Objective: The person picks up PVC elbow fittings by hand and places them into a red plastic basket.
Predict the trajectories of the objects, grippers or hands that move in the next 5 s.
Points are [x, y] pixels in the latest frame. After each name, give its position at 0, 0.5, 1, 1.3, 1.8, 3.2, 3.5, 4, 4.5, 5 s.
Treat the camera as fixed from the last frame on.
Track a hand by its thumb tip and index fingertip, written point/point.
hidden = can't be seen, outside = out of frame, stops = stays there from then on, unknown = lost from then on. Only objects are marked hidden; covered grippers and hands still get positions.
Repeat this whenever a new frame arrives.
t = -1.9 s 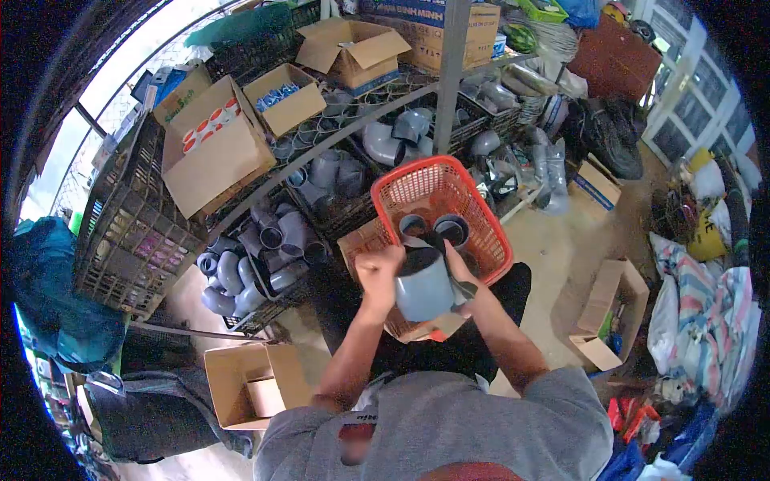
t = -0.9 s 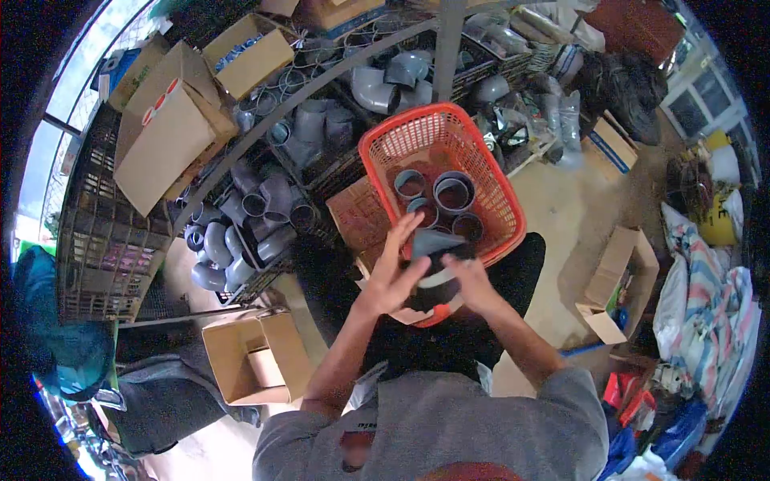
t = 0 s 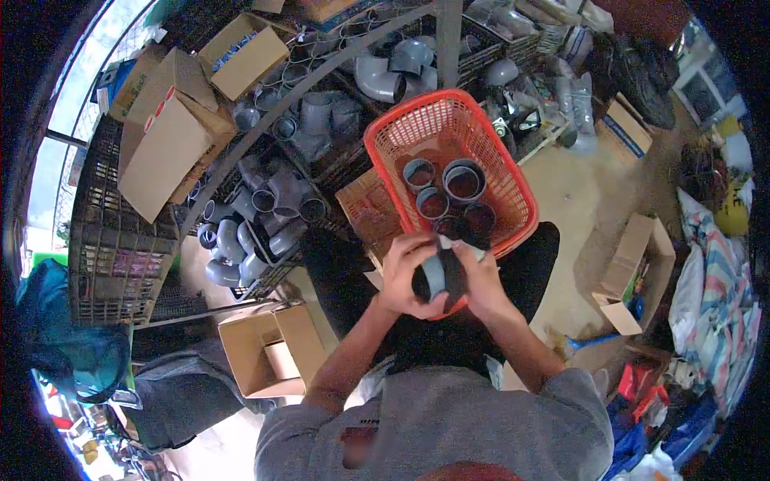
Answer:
short blue-grey PVC fitting: [433, 275] [450, 148] stops
short blue-grey PVC fitting: hidden hidden hidden hidden hidden [440, 225] [476, 210] [457, 233] [446, 243] [470, 234]
black cloth with pale stripe: [457, 262] [539, 232] [515, 248] [494, 222] [472, 224] [412, 270] [429, 245] [391, 246] [395, 262] [450, 255]
left hand: [444, 289]/[434, 245] [453, 147]/[428, 127] [456, 145]/[442, 127] [369, 113]/[368, 115] [309, 137]/[302, 131] [401, 243]/[387, 204] [426, 277]/[424, 251] [380, 250]/[381, 222] [404, 253]/[398, 237] [454, 257]/[452, 231]
right hand: [456, 243]/[445, 248] [534, 245]/[544, 227] [510, 260]/[515, 237] [485, 232]/[500, 205] [464, 226]/[487, 203] [458, 228]/[432, 212] [520, 213]/[468, 184] [485, 237]/[446, 217] [463, 236]/[445, 229] [468, 236]/[461, 219]

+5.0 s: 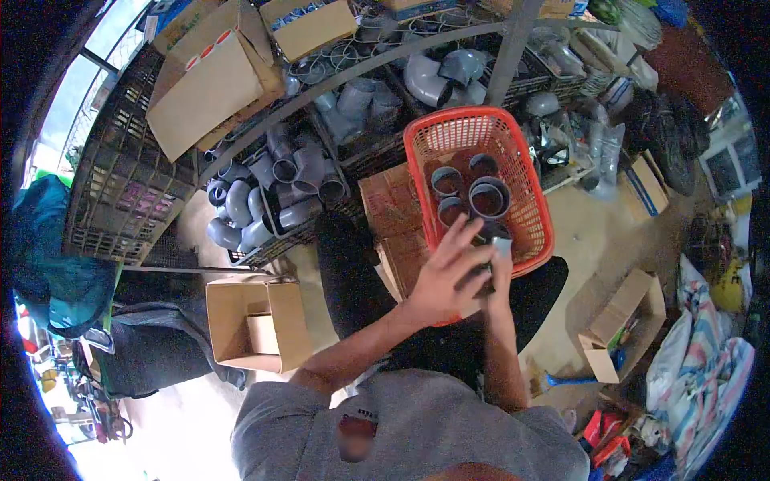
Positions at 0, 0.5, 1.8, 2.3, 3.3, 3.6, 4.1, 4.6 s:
short blue-grey PVC fitting: [493, 250] [495, 259] [480, 238] [460, 234] [470, 258] [473, 257] [449, 250] [429, 248]
black cloth with pale stripe: [478, 265] [458, 266] [458, 265] [465, 280] [460, 297] [448, 296] [429, 293] [412, 290]
left hand: [480, 268]/[485, 243] [466, 256]/[464, 225] [468, 296]/[474, 272] [477, 277]/[475, 234] [490, 274]/[497, 238] [488, 279]/[503, 248] [448, 273]/[441, 257] [401, 273]/[426, 253]
right hand: [492, 252]/[487, 233] [509, 250]/[496, 236] [508, 251]/[503, 228] [499, 250]/[489, 217] [505, 264]/[485, 231] [475, 265]/[490, 239] [456, 259]/[463, 233] [450, 256]/[462, 223]

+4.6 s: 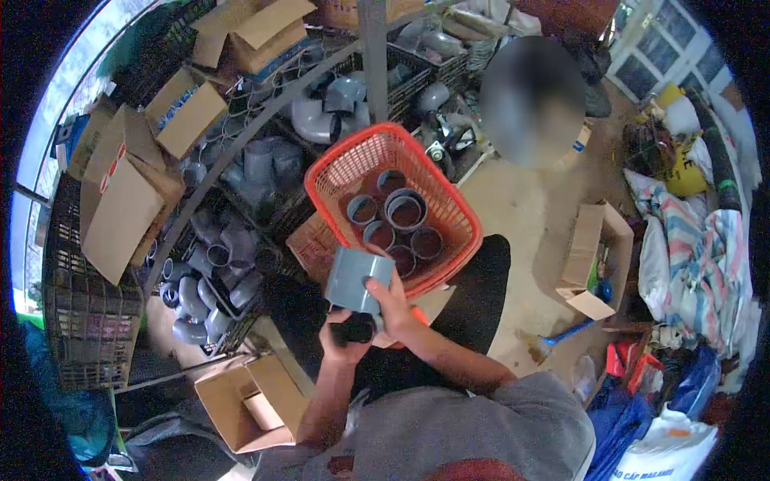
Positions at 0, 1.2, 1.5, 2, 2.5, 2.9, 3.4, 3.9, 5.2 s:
short blue-grey PVC fitting: [360, 281] [400, 279] [406, 289] [373, 192] [362, 179] stops
large grey PVC fitting: hidden hidden hidden hidden hidden hidden hidden [259, 165] [307, 258]
black cloth with pale stripe: [353, 327] hidden hidden [345, 310] [307, 276] [276, 201] [267, 196] [255, 190] [294, 315]
left hand: [335, 316]/[352, 289] [407, 337]/[408, 323] [411, 338]/[411, 322] [351, 304]/[344, 293] [304, 268]/[303, 260] [283, 198]/[274, 193] [264, 168]/[259, 153] [262, 185]/[254, 181] [297, 302]/[283, 304]
right hand: [368, 286]/[373, 250] [407, 287]/[408, 268] [411, 288]/[421, 268] [356, 178]/[384, 170] [387, 228]/[390, 219] [429, 250]/[428, 236] [433, 256]/[428, 248] [430, 251]/[424, 241] [450, 271]/[438, 261]

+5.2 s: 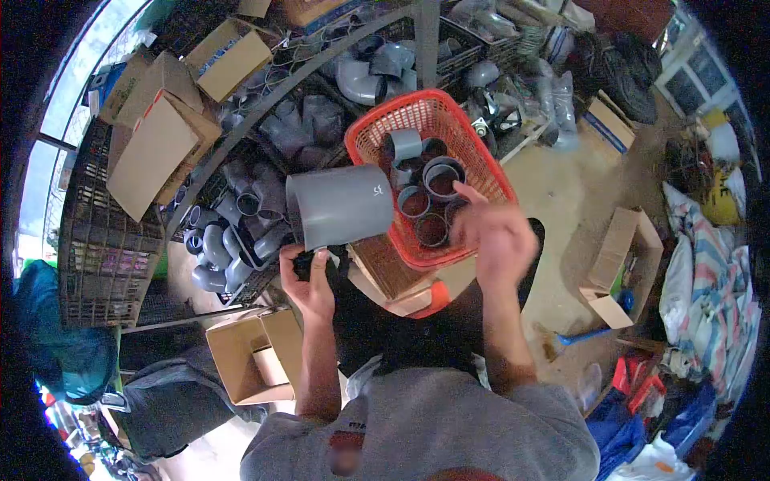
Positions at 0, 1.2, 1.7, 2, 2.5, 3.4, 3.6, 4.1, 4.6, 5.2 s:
large grey PVC fitting: [339, 207] [419, 236] [432, 200] [435, 202] [429, 202] [450, 200] [444, 211] [418, 194] [433, 201] [402, 253]
black cloth with pale stripe: [318, 263] [378, 182] [374, 179] [367, 176] [371, 194] [389, 184] [383, 182] [375, 200] [376, 233] [458, 238]
left hand: [322, 250]/[308, 251] [419, 199]/[423, 192] [408, 220]/[415, 191] [411, 206]/[421, 177] [387, 178]/[381, 168] [426, 225]/[436, 195] [415, 212]/[425, 192] [392, 207]/[384, 178] [402, 245]/[402, 229] [426, 286]/[422, 252]
right hand: [488, 233]/[476, 221] [446, 240]/[437, 203] [439, 232]/[439, 217] [440, 231]/[432, 218] [437, 239]/[427, 225] [445, 231]/[435, 222] [441, 243]/[425, 238] [434, 226]/[446, 198] [466, 204]/[435, 193] [420, 254]/[441, 213]

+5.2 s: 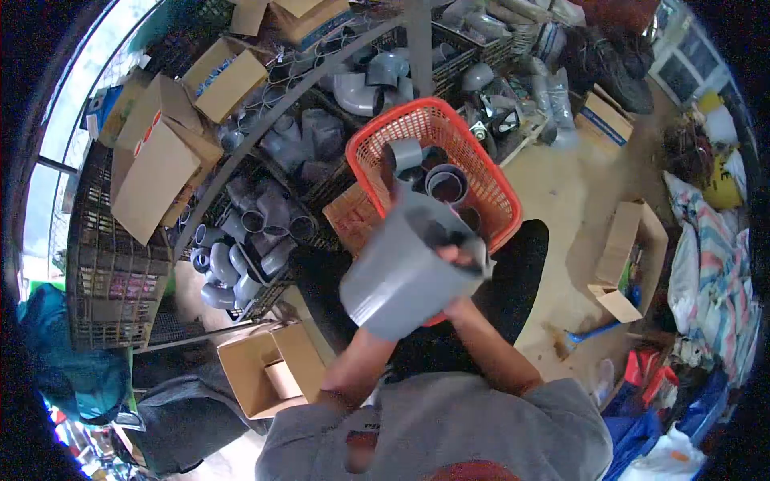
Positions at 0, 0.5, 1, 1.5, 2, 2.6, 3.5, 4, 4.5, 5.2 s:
large grey PVC fitting: [409, 265] [424, 253] [410, 241] [394, 261] [393, 266] [482, 198] [479, 215] [473, 208] stops
grey PVC fitting: hidden hidden hidden hidden hidden hidden hidden [318, 162] [313, 146] [456, 232]
black cloth with pale stripe: [463, 247] hidden hidden hidden hidden [412, 299] [346, 236] [303, 168] [308, 165] [400, 215]
left hand: [434, 296]/[429, 262] [425, 280]/[425, 242] [397, 272]/[409, 244] [379, 273]/[410, 239] [401, 268]/[411, 243] [405, 276]/[418, 272] [342, 213]/[343, 210] [313, 166]/[303, 164] [310, 156]/[302, 158] [438, 233]/[449, 210]
right hand: [427, 265]/[446, 223] [438, 268]/[437, 235] [431, 275]/[419, 235] [415, 267]/[422, 218] [439, 254]/[426, 223] [465, 199]/[495, 149] [463, 237]/[478, 204] [465, 248]/[467, 231] [465, 245]/[467, 227] [488, 218]/[457, 211]

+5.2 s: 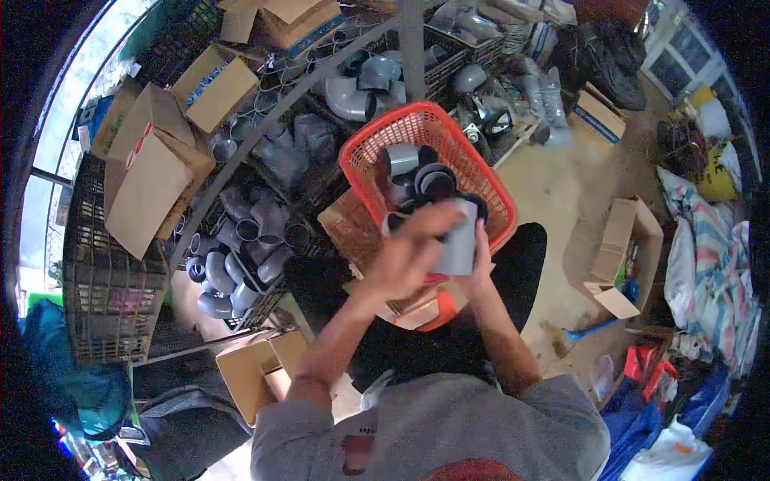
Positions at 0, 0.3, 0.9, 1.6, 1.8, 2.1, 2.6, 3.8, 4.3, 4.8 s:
grey PVC fitting: [452, 238] [469, 249] [459, 253] [436, 264] [425, 262] [435, 262] [425, 264] [415, 273] [441, 227] [385, 246]
black cloth with pale stripe: [397, 226] [440, 224] [397, 248] [395, 297] [376, 241] [375, 236] [405, 260] hidden [395, 251] [395, 288]
left hand: [436, 243]/[447, 219] [462, 270]/[483, 246] [442, 285]/[458, 256] [414, 292]/[429, 252] [407, 272]/[384, 213] [415, 280]/[401, 220] [403, 242]/[399, 202] [425, 310]/[422, 281] [438, 285]/[437, 265] [415, 281]/[413, 259]
right hand: [485, 224]/[453, 217] [494, 232]/[460, 228] [483, 245]/[447, 234] [446, 273]/[415, 247] [466, 248]/[428, 211] [450, 257]/[421, 235] [426, 264]/[429, 231] [417, 302]/[407, 244] [444, 238]/[450, 217] [430, 254]/[418, 221]

